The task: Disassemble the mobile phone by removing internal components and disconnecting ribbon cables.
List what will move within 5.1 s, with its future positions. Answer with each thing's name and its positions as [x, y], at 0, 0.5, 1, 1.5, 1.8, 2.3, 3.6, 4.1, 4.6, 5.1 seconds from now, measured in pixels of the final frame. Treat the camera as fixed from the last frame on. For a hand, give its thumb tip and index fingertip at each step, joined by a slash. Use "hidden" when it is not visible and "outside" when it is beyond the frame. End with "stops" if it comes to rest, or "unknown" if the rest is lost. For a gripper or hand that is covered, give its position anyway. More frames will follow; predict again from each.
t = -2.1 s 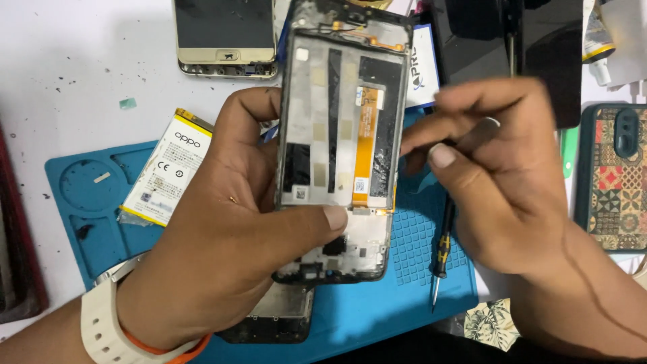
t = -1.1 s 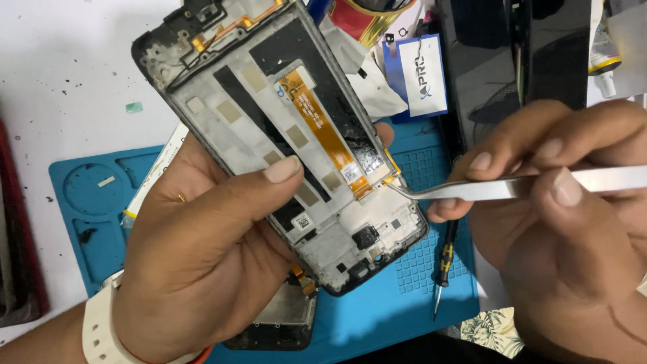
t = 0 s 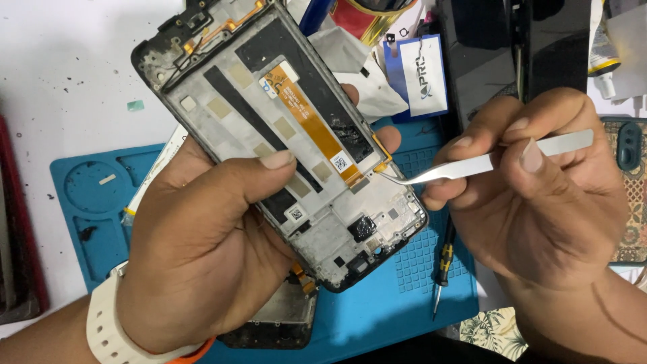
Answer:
phone display and frame assembly: [280, 136] [274, 133] [277, 133] [267, 121] [293, 149] [279, 138] [273, 149] [276, 145] [313, 167] [304, 168]
curved metal tweezers: [487, 163] [487, 155] [472, 148] [519, 163] [518, 165] [507, 210] [480, 216] [493, 227] [528, 212] [508, 268]
small orange button flex cable: [384, 155] [384, 149] [384, 147] [385, 152] [386, 194] [377, 159] [375, 156] [378, 157] [388, 226] [379, 226]
left hand: [281, 161]/[307, 72] [283, 159]/[301, 69] [280, 157]/[310, 74] [284, 158]/[301, 68] [311, 179]/[321, 87] [301, 164]/[314, 76] [300, 175]/[320, 91] [301, 170]/[326, 90] [341, 167]/[327, 90] [346, 170]/[336, 92]
right hand: [518, 150]/[514, 134] [508, 148]/[505, 133] [497, 139]/[488, 127] [554, 147]/[537, 128] [510, 172]/[461, 176] [537, 226]/[522, 195] [486, 252]/[492, 222] [488, 249]/[481, 207] [538, 219]/[528, 199] [457, 275]/[524, 281]

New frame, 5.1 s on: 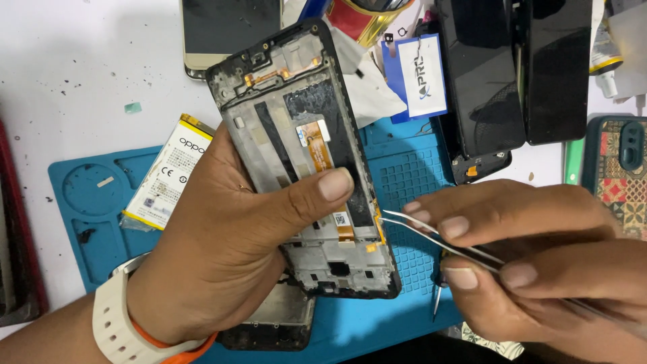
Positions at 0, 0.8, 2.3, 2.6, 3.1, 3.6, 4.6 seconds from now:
phone display and frame assembly: [303, 170] [305, 171] [314, 186] [312, 188] [326, 203] [325, 207] [329, 223]
curved metal tweezers: [511, 271] [450, 253] [479, 238] [490, 237] [453, 223] [481, 236] [452, 265]
small orange button flex cable: [379, 229] [388, 218] hidden [394, 238] [389, 245] [386, 255] [380, 264]
left hand: [345, 173]/[335, 92] [356, 185]/[338, 126] [363, 201]/[342, 154] [358, 191]/[323, 113] [365, 202]/[333, 137] [360, 196]/[335, 126] [367, 204]/[353, 133]
right hand: [459, 277]/[527, 285] [430, 267]/[410, 197] [391, 230]/[404, 197] [405, 236]/[397, 208] [391, 241]/[395, 230] [400, 249]/[396, 224] [400, 263]/[400, 236]

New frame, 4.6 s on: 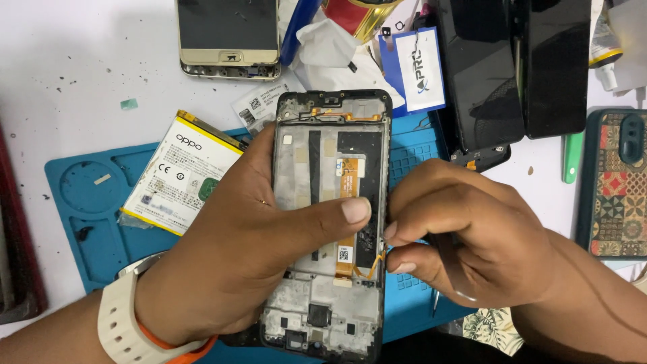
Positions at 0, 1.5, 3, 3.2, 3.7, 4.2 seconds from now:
phone display and frame assembly: [326, 220] [312, 198] [349, 153] [366, 185] [389, 195] [371, 195]
curved metal tweezers: [450, 261] [448, 122] [501, 183] [497, 218] [603, 184] [520, 216]
small orange button flex cable: [377, 261] hidden hidden [404, 128] stops
left hand: [363, 201]/[349, 129] [340, 174]/[328, 112] [373, 209]/[318, 124] [364, 224]/[362, 186] [359, 214]/[369, 203] [361, 217]/[367, 199]
right hand: [398, 260]/[398, 233] [430, 110]/[430, 109] [493, 171]/[467, 126] [479, 202]/[458, 162] [607, 205]/[555, 175] [492, 226]/[500, 217]

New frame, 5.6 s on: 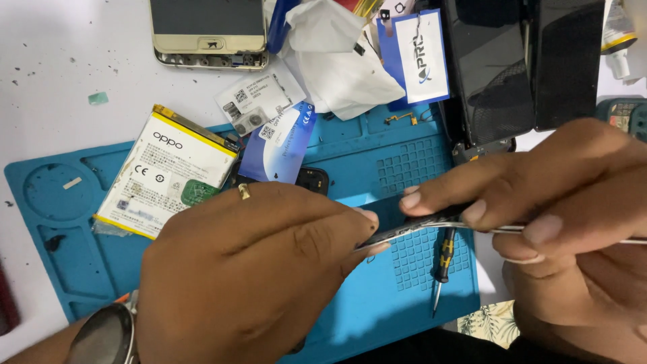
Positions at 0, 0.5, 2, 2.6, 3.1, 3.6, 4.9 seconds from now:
curved metal tweezers: [521, 230] [523, 219] [523, 236] [520, 251] [521, 242] [531, 226] [519, 240]
left hand: [365, 242]/[363, 225] [357, 235]/[368, 227] [380, 249]/[369, 223] [369, 247]/[370, 235] [372, 252]/[369, 237] [377, 254]/[366, 240] [368, 246]/[371, 230]
right hand: [522, 233]/[495, 220] [603, 251]/[543, 216] [543, 247]/[490, 215] [558, 268]/[506, 247] [590, 289]/[480, 222] [539, 241]/[493, 225] [535, 258]/[498, 224]

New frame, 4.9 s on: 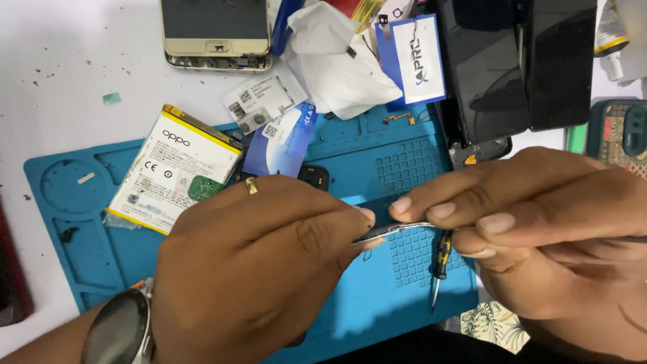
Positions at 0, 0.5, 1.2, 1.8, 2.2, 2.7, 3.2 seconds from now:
curved metal tweezers: [511, 233] [529, 225] [507, 233] [513, 248] [501, 249] stops
left hand: [366, 237]/[368, 221] [373, 247]/[367, 230] [369, 244]/[365, 227] [367, 240]/[367, 237] [364, 240]/[367, 238] [374, 248]/[369, 232] [369, 242]/[369, 226]
right hand: [526, 251]/[490, 217] [510, 226]/[487, 219] [501, 248]/[505, 227] [507, 272]/[509, 238] [477, 266]/[513, 256] [492, 280]/[506, 247] [511, 265]/[488, 231]

